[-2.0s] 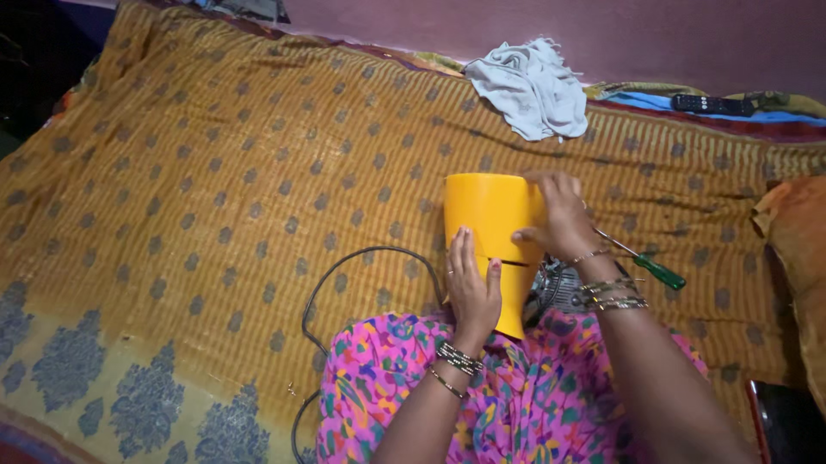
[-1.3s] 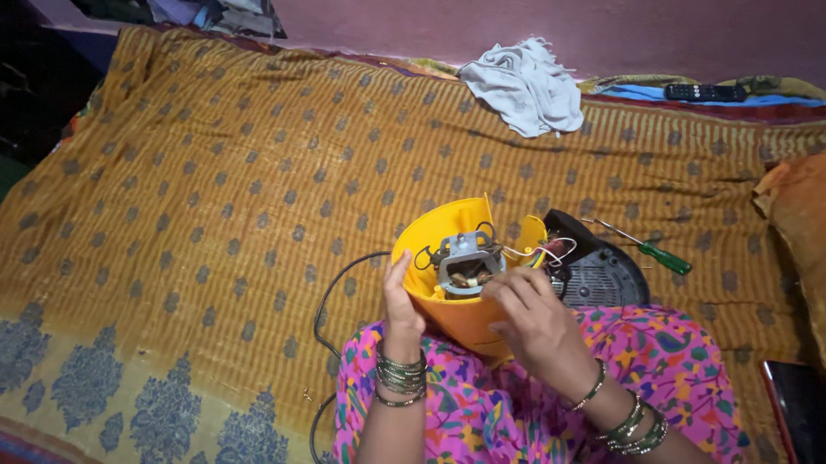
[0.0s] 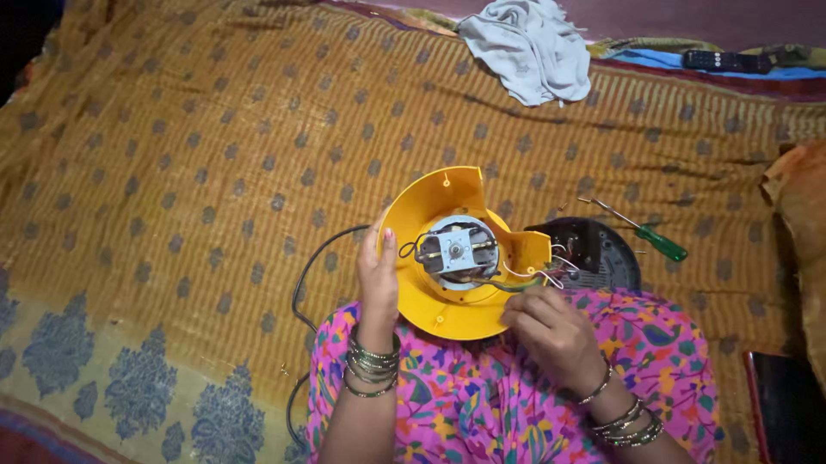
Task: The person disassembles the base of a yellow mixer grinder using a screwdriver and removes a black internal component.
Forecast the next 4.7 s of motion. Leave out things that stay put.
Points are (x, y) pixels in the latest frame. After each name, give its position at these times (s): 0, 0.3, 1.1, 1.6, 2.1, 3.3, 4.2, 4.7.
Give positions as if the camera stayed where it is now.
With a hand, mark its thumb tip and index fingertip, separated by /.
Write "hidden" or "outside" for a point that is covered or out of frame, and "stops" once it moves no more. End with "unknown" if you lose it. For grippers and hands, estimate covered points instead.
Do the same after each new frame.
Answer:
black wired switch panel: (573, 245) (573, 245) (573, 245) (573, 245) (561, 280) (574, 309) (595, 215) (587, 230)
left hand: (389, 228)/(393, 209) (388, 236)/(384, 218) (407, 259)/(362, 237) (390, 236)/(383, 204) stops
right hand: (515, 324)/(508, 317) (523, 324)/(513, 319) (510, 302)/(499, 301) (464, 335)/(462, 324) (588, 296)/(616, 240) (556, 338)/(579, 267) (581, 245)/(611, 175) (578, 258)/(599, 195)

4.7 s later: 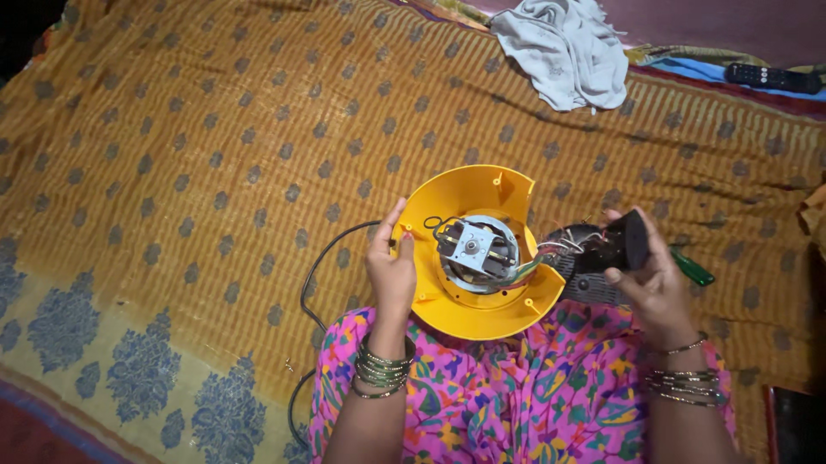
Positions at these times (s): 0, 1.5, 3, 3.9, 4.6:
black wired switch panel: (617, 245) (602, 262) (589, 264) stops
left hand: (407, 234)/(400, 202) (406, 234)/(397, 203) (407, 247)/(410, 230) (403, 249)/(407, 241) (404, 248)/(407, 237)
right hand: (603, 272)/(631, 208) (626, 248)/(608, 224) (642, 250)/(640, 236) (653, 242)/(651, 229) (694, 252)/(707, 232)

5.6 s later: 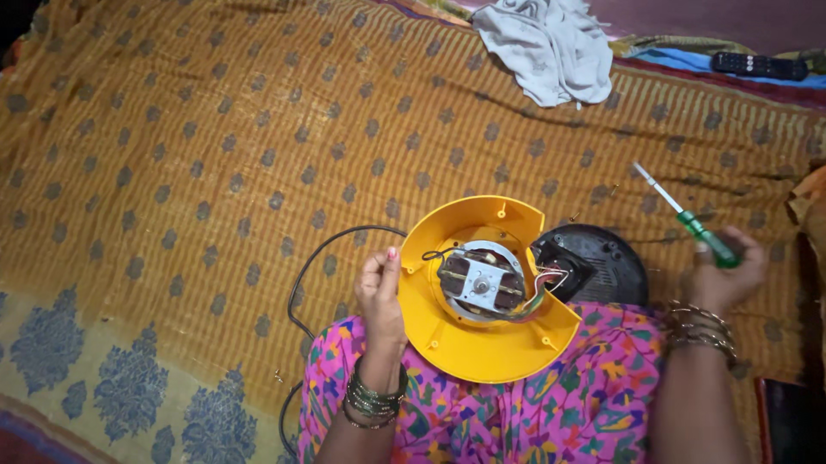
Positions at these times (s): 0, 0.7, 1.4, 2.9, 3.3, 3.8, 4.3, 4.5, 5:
yellow mixer grinder housing with motor: (484, 289) (495, 311) (494, 309) (486, 296) (480, 292) (485, 292) (488, 306) (495, 311) (499, 320)
green-handled screwdriver: (689, 222) (685, 311) (601, 302) (558, 272) (536, 279) (580, 255) (621, 307) (573, 306) (557, 284)
left hand: (390, 255)/(397, 262) (415, 262)/(404, 279) (405, 257)/(400, 284) (400, 249)/(397, 268) (403, 248)/(395, 266) (404, 246)/(398, 262) (430, 262)/(435, 230) (429, 265)/(443, 235) (434, 273)/(454, 241)
right hand: (700, 244)/(729, 229) (762, 321)/(796, 314) (621, 315)/(679, 302) (570, 268)/(579, 255) (567, 293)/(556, 292) (667, 254)/(631, 253) (625, 321)/(674, 299) (576, 331)/(614, 312) (566, 304)/(592, 288)

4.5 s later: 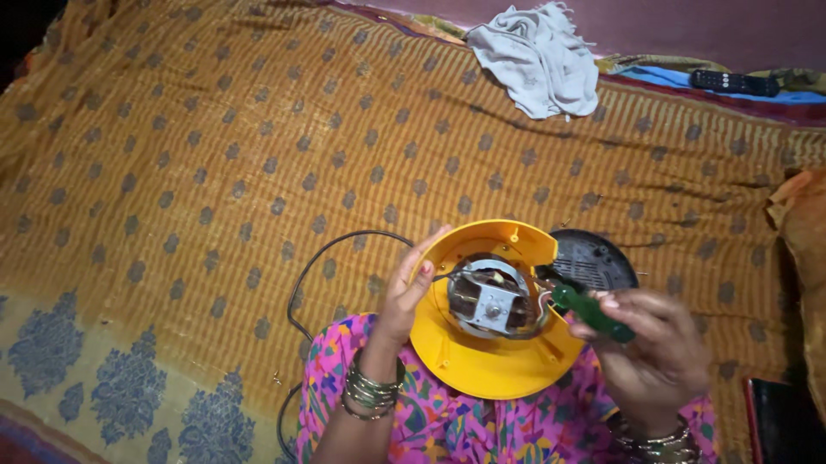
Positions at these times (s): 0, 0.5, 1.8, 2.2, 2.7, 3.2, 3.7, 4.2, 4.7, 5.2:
green-handled screwdriver: (569, 298) (554, 279) (551, 276) (550, 276) (547, 274) (539, 267) (536, 259) (532, 261) stops
right hand: (573, 323)/(608, 303) (563, 298)/(587, 281) (561, 294)/(583, 278) (564, 290)/(580, 276) (555, 292)/(574, 274) (547, 277)/(574, 253) (559, 266)/(569, 250) (558, 286)/(543, 266) (535, 279)/(543, 251) (540, 266)/(550, 249)

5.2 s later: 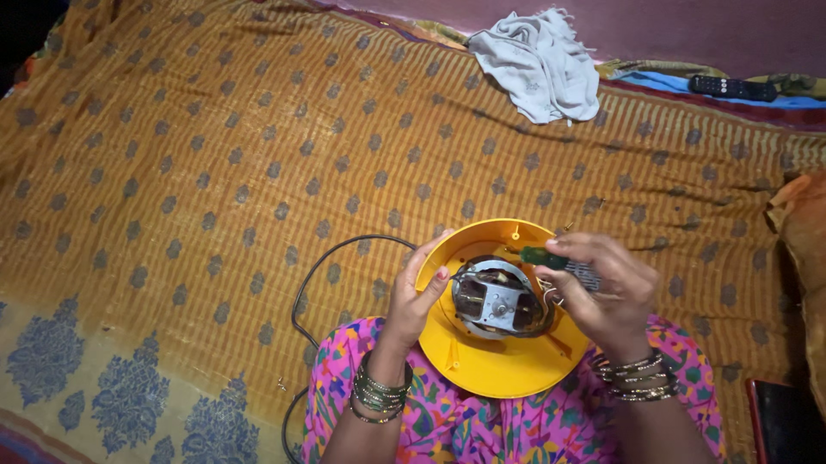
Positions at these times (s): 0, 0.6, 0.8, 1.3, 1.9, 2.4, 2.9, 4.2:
right hand: (544, 265)/(554, 248) (554, 271)/(550, 253) (531, 283)/(544, 259) (560, 273)/(540, 258) (546, 271)/(561, 247) (590, 280)/(559, 254) (582, 279)/(558, 255) (573, 270)/(557, 250)

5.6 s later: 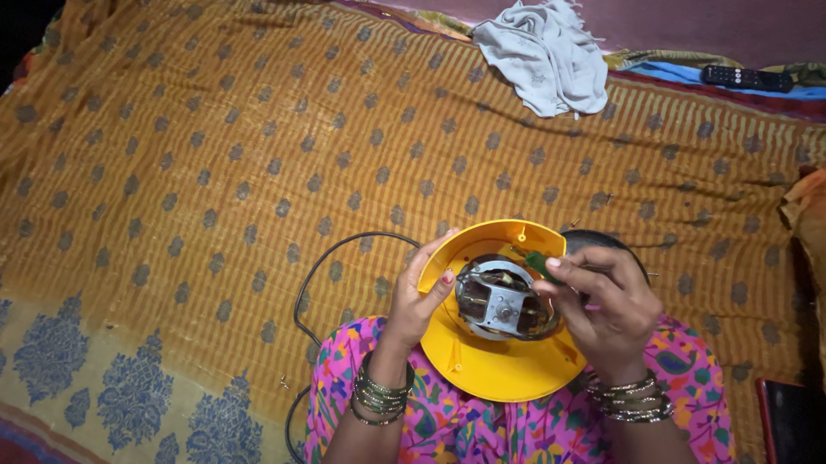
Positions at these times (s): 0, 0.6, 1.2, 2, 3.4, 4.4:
right hand: (539, 279)/(556, 261) (566, 275)/(547, 259) (576, 275)/(554, 259) (569, 270)/(550, 254) (578, 275)/(566, 269) (586, 284)/(566, 273)

